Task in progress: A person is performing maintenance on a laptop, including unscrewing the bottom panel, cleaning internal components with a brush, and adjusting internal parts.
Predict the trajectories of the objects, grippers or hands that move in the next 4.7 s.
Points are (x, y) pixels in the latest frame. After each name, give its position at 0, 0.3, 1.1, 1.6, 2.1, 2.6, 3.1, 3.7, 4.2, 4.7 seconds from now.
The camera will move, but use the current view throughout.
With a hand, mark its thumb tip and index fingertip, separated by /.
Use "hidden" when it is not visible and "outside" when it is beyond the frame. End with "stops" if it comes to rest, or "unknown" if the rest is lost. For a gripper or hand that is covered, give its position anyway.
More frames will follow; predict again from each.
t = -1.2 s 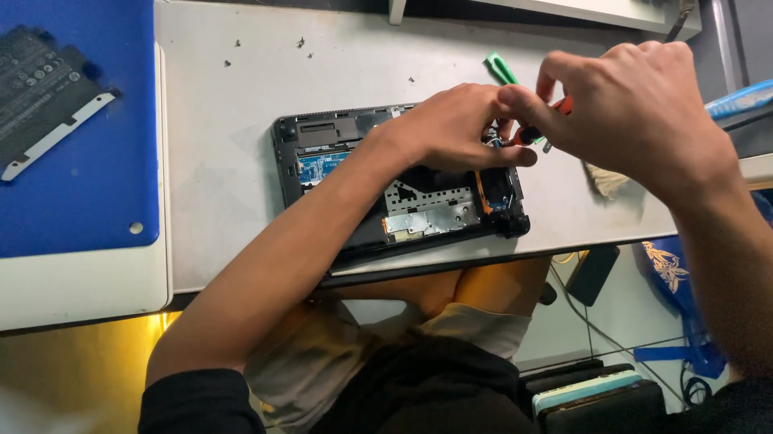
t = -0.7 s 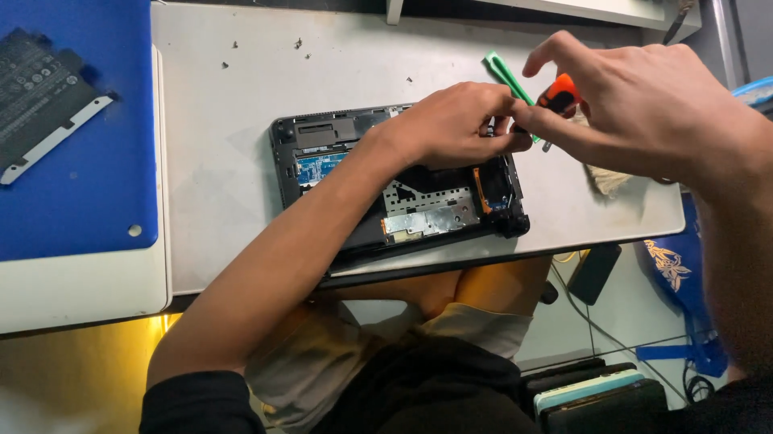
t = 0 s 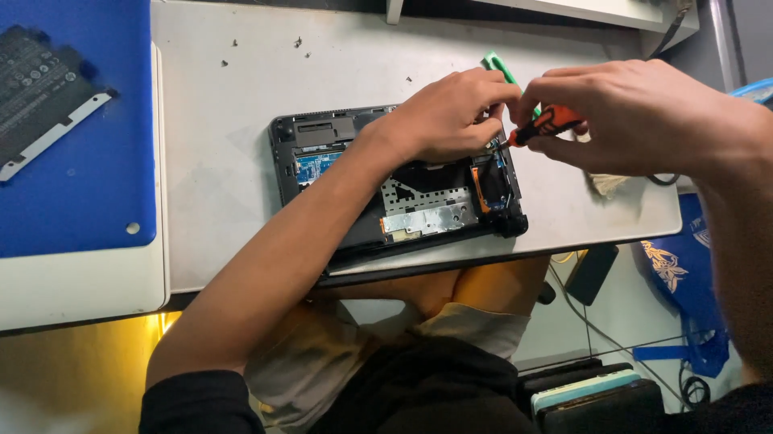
orange and black screwdriver: (550, 122) (545, 129) (535, 130) (541, 129) (579, 41) outside (472, 17) (504, 9) (507, 4) (502, 19)
left hand: (491, 118)/(502, 117) (478, 124)/(496, 130) (476, 128)/(492, 131) (478, 123)/(492, 129) (498, 51)/(480, 77) outside (464, 27)/outside outside (152, 32)/(143, 39) (191, 37)/(192, 40)
right hand: (552, 142)/(534, 118) (540, 144)/(537, 132) (541, 141)/(550, 122) (535, 143)/(540, 127) (560, 50)/(565, 22) (476, 72)/(483, 19) (452, 114)/(467, 15) (534, 34)/(510, 14) (507, 26)/outside (497, 40)/(513, 20)

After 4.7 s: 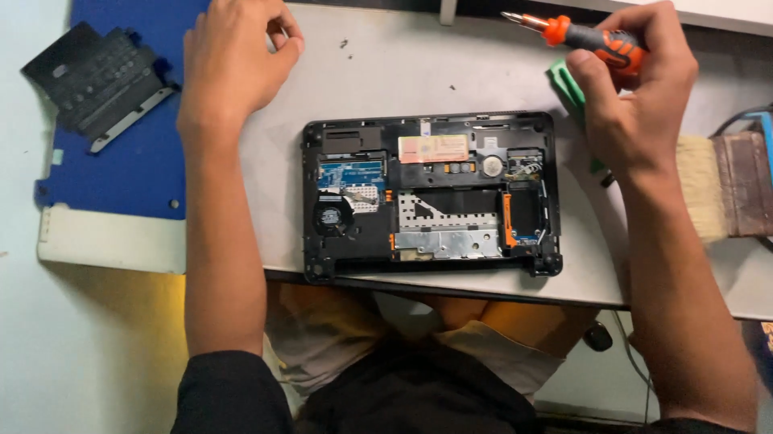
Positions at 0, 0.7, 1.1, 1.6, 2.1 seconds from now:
orange and black screwdriver: (585, 39) (541, 90) (534, 89) (545, 79) (545, 79)
black curved tweezers: (620, 171) (620, 171) (620, 171) (620, 171) (639, 105)
left hand: (287, 44)/(287, 46) (378, 61)/(381, 58) (394, 61)/(397, 62) (460, 118)/(446, 107) (461, 138)/(444, 102)
right hand: (583, 58)/(606, 37) (538, 95)/(557, 81) (532, 93)/(548, 84) (619, 128)/(646, 137) (624, 109)/(657, 101)

